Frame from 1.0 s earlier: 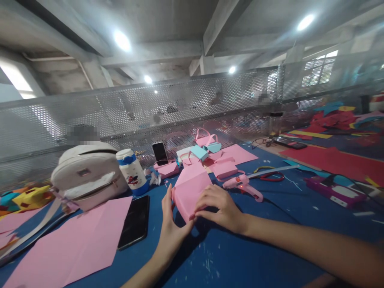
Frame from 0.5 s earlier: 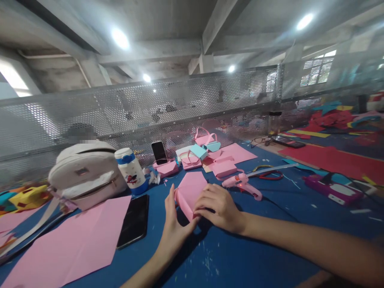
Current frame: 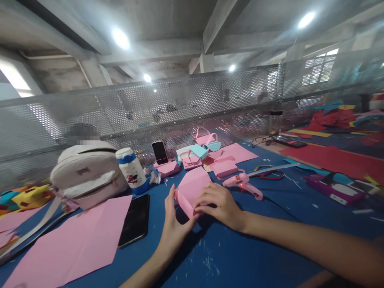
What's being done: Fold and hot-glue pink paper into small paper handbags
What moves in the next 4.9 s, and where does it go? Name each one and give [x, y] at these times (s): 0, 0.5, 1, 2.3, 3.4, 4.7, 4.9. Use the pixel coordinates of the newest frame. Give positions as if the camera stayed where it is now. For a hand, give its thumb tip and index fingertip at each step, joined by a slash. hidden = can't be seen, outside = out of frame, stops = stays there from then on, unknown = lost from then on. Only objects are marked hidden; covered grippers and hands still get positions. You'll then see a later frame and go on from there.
left hand: [196, 210]/[175, 185] [195, 209]/[175, 185] [196, 209]/[175, 184] [192, 206]/[173, 186] [191, 205]/[173, 187] [194, 206]/[175, 186] [191, 204]/[174, 187]
right hand: [195, 209]/[195, 210] [193, 210]/[194, 208] [192, 205]/[196, 210] [195, 195]/[198, 199] [195, 194]/[199, 197] [197, 200]/[197, 204] [195, 198]/[197, 201]

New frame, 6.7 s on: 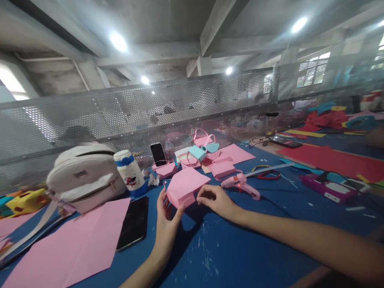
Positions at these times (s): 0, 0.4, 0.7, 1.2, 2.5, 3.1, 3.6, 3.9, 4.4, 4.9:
partly folded pink paper handbag: [186, 186] [186, 185] [185, 186] [167, 177] [180, 184] stops
left hand: [180, 201]/[165, 188] [179, 200]/[166, 188] [180, 200]/[165, 187] [163, 197]/[150, 181] [173, 201]/[162, 186] [174, 202]/[163, 187] [174, 202]/[163, 187] [174, 201]/[164, 187] [173, 200]/[163, 187] [172, 199]/[162, 188]
right hand: [197, 199]/[198, 202] [191, 210]/[195, 210] [191, 201]/[198, 204] [203, 205]/[202, 209] [205, 203]/[205, 205] [210, 206]/[204, 204] [204, 206]/[206, 207] [205, 206]/[206, 207] [205, 197]/[204, 197] [202, 195]/[204, 197]

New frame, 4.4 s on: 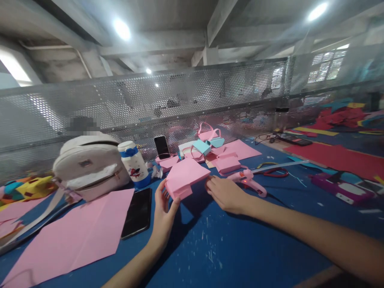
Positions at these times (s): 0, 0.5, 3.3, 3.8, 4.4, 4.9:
right hand: [209, 191]/[208, 191] [207, 188]/[208, 191] [208, 208]/[208, 211] [206, 206]/[209, 207] [209, 199]/[210, 201] [210, 192]/[208, 197]

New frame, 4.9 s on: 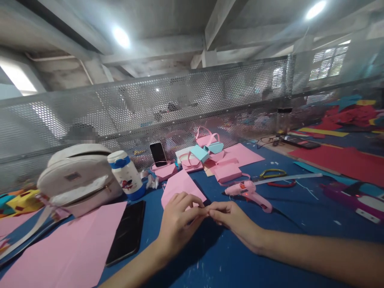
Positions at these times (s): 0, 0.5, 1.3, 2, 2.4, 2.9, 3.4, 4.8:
partly folded pink paper handbag: [181, 189] [181, 189] [185, 197] [193, 194] [194, 197] [190, 214] [195, 213] [174, 209]
left hand: [207, 211]/[208, 214] [151, 174]/[155, 178] [185, 215]/[172, 179] [189, 217]/[166, 182] [185, 215]/[181, 189] [175, 215]/[199, 213] [199, 238]/[194, 218] [176, 227]/[179, 206]
right hand: [205, 213]/[203, 217] [204, 222]/[201, 224] [209, 208]/[219, 230] [205, 224]/[199, 210] [205, 234]/[198, 205] [202, 237]/[191, 224] [203, 236]/[191, 215] [189, 208]/[188, 210]

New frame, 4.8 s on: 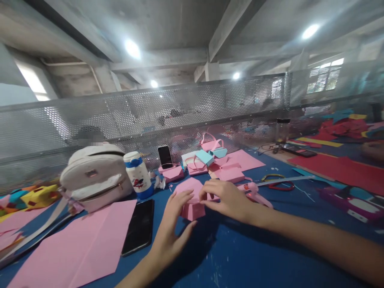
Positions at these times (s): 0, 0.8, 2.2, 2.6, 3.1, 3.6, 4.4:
partly folded pink paper handbag: [191, 199] [203, 217] [204, 219] [200, 215] [199, 213] [196, 210] [218, 231]
left hand: [190, 218]/[194, 199] [194, 208]/[194, 217] [192, 208]/[194, 216] [193, 209]/[196, 217] [189, 204]/[191, 213] [191, 206]/[192, 215] [203, 249]/[212, 260]
right hand: [201, 202]/[201, 203] [198, 209]/[197, 213] [199, 216]/[200, 215] [198, 215]/[200, 215] [199, 211]/[200, 209] [200, 209]/[201, 212] [164, 179]/[166, 179]

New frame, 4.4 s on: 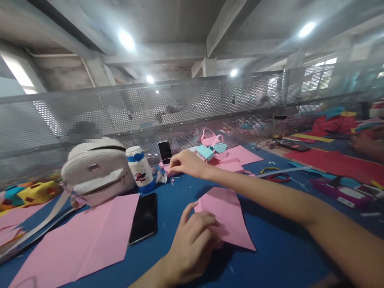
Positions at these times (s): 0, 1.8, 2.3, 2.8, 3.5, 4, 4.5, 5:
partly folded pink paper handbag: [223, 216] [227, 218] [225, 213] [221, 217] [212, 200] [212, 217] [208, 202] [200, 196]
left hand: [210, 232]/[219, 242] [222, 246]/[226, 252] [227, 253]/[230, 239] [213, 246]/[194, 195] [206, 230]/[233, 237] [216, 252]/[205, 192] [197, 210]/[195, 203] [198, 191]/[195, 200]

